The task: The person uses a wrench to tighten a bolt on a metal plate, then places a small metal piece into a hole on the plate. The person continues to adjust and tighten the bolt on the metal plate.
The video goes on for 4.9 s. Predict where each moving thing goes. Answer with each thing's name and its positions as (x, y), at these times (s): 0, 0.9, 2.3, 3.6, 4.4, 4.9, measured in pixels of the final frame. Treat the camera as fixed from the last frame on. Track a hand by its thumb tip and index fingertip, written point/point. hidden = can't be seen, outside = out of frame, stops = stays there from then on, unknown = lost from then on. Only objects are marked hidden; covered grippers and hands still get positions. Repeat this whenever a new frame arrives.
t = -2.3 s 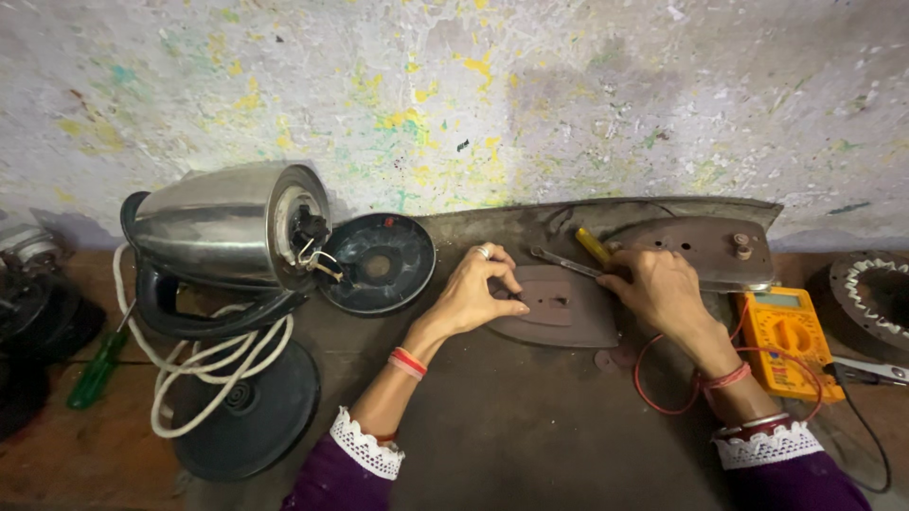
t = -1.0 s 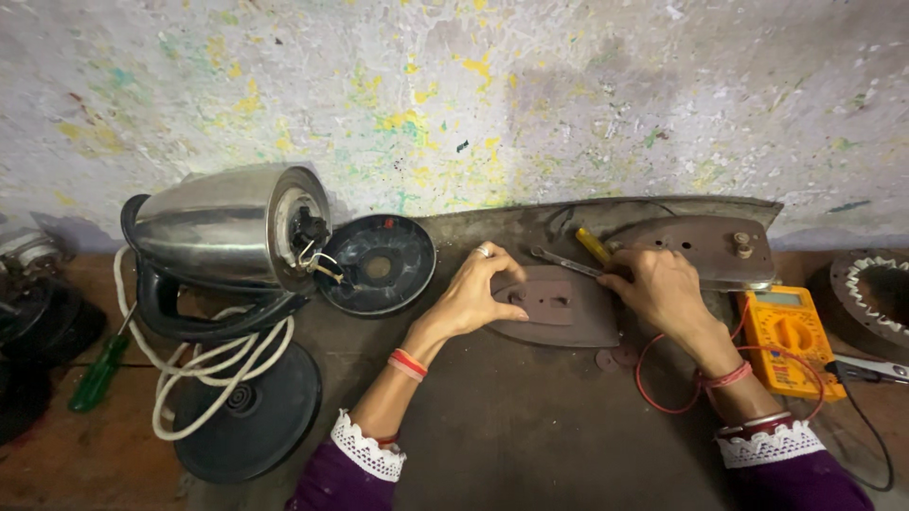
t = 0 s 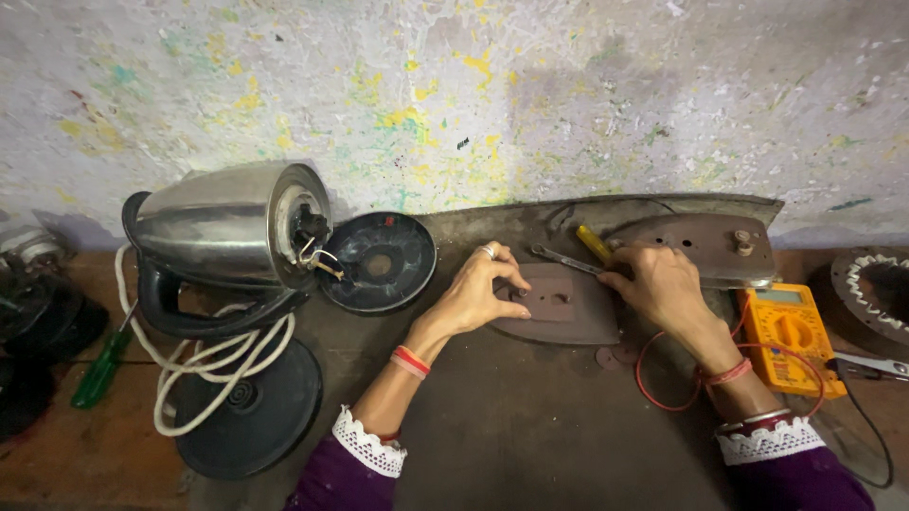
left hand: (526, 318)/(524, 291) (530, 303)/(524, 286) (528, 303)/(517, 288) (552, 292)/(546, 292) (519, 314)/(523, 291) (529, 314)/(522, 291)
right hand: (603, 279)/(616, 265) (606, 278)/(616, 266) (605, 279)/(616, 268) (555, 303)/(561, 283) (577, 274)/(583, 258) (577, 276)/(582, 260)

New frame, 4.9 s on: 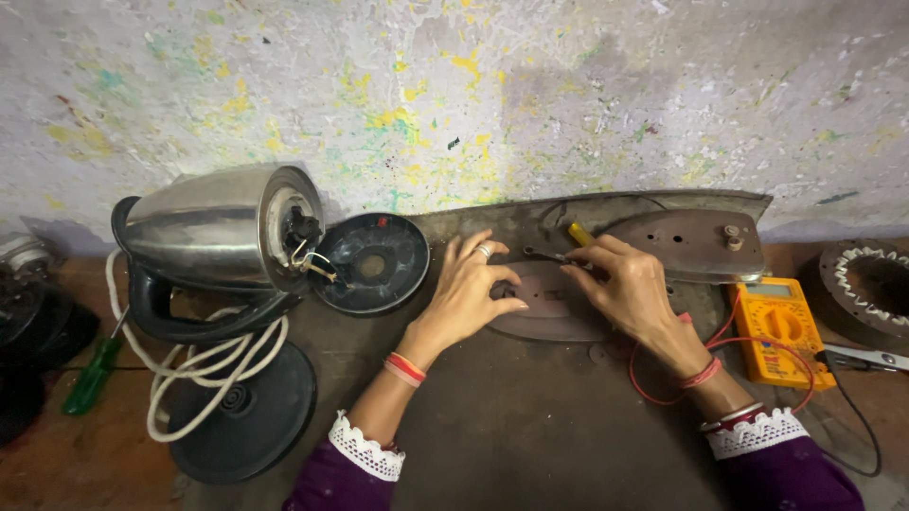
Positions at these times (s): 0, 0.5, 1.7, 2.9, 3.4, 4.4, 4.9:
left hand: (521, 310)/(514, 287) (532, 301)/(505, 274) (507, 305)/(511, 282) (530, 342)/(523, 241) (520, 343)/(513, 236) (518, 324)/(509, 234) (491, 290)/(492, 287)
right hand: (568, 271)/(573, 255) (569, 271)/(574, 257) (562, 275)/(565, 259) (606, 266)/(609, 248) (528, 300)/(533, 276) (520, 302)/(526, 280) (531, 280)/(537, 272)

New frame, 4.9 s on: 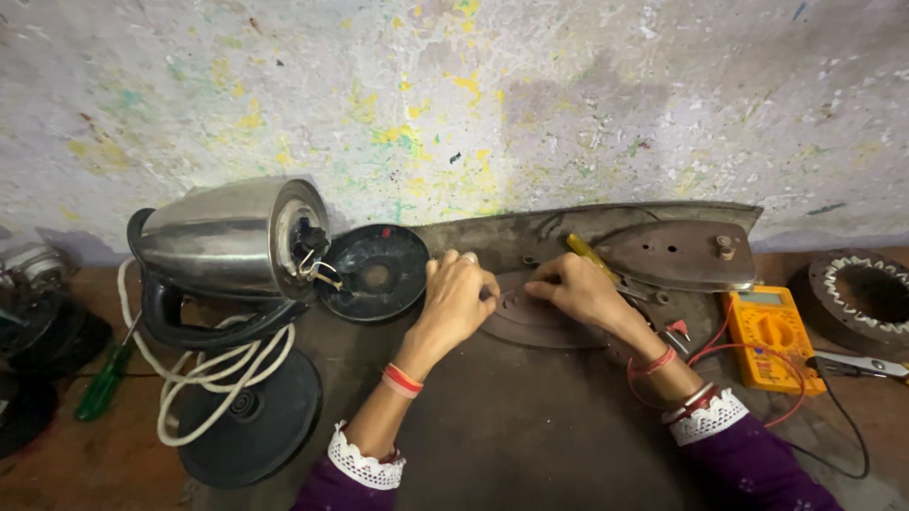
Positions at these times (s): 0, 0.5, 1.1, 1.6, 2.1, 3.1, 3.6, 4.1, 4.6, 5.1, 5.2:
left hand: (492, 299)/(493, 296) (493, 314)/(500, 305) (497, 311)/(492, 304) (508, 312)/(495, 292) (505, 314)/(499, 281) (508, 312)/(505, 273) (516, 314)/(515, 244) (518, 312)/(515, 248) (513, 312)/(518, 254) (508, 297)/(513, 233) (510, 297)/(514, 238)
right hand: (532, 289)/(538, 282) (529, 291)/(537, 288) (525, 290)/(534, 289) (519, 288)/(529, 283) (521, 286)/(529, 285) (515, 291)/(517, 280) (514, 288)/(523, 275) (524, 271)/(527, 262) (540, 263)/(537, 254) (522, 279)/(520, 264) (523, 278)/(521, 261)

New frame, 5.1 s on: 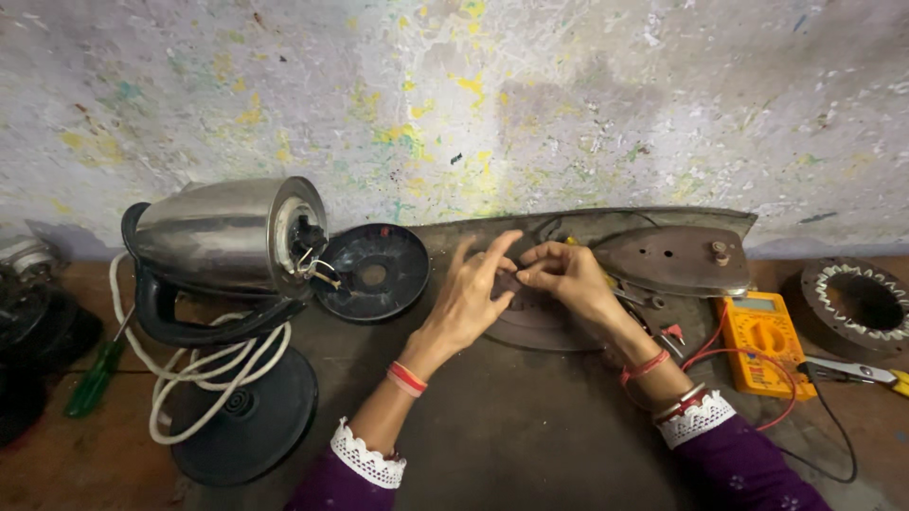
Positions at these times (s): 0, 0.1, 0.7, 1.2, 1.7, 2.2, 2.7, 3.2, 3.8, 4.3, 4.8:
small rusty metal washer: (508, 284) (510, 283) (616, 308) (616, 308) (616, 308) (616, 308) (616, 308) (616, 308) (616, 308) (616, 308) hidden
small metal bolt: hidden hidden hidden hidden hidden hidden hidden hidden hidden (665, 291) (567, 295)
left hand: (513, 295)/(519, 231) (514, 295)/(520, 235) (544, 331)/(541, 251) (546, 329)/(543, 252) (543, 323)/(523, 257) (537, 324)/(532, 263) (538, 323)/(537, 259) (537, 320)/(525, 238) (538, 333)/(527, 281) (537, 328)/(526, 281) (534, 325)/(523, 278)
right hand: (526, 277)/(524, 262) (527, 277)/(525, 259) (626, 294)/(615, 284) (621, 287)/(613, 266) (603, 262)/(599, 243) (603, 258)/(599, 243) (653, 313)/(669, 293) (659, 308)/(667, 297) (668, 301)/(678, 294) (666, 276)/(671, 269) (579, 297)/(582, 278)

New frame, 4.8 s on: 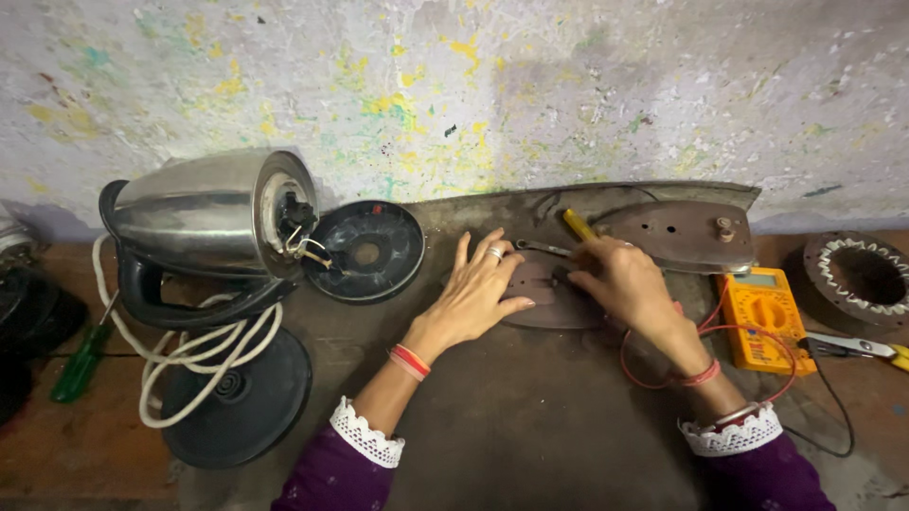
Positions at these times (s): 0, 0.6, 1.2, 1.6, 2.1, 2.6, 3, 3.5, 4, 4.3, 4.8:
small metal bolt: (562, 274) (563, 260) (523, 277) (506, 281) (506, 281) (506, 281) (506, 281) hidden hidden hidden hidden
left hand: (529, 306)/(517, 258) (531, 309)/(521, 262) (508, 309)/(498, 265) (508, 305)/(499, 268) (514, 308)/(505, 267) (517, 319)/(512, 248) (522, 332)/(512, 235) (522, 329)/(498, 246) (514, 324)/(504, 264) (509, 304)/(504, 265) (510, 309)/(505, 263)
right hand: (575, 276)/(578, 257) (569, 269)/(568, 245) (543, 279)/(529, 261) (530, 286)/(517, 240) (531, 272)/(529, 264) (545, 270)/(544, 261) (587, 270)/(569, 227) (553, 298)/(523, 277) (532, 320)/(523, 283) (511, 332)/(518, 282) (539, 294)/(531, 271)

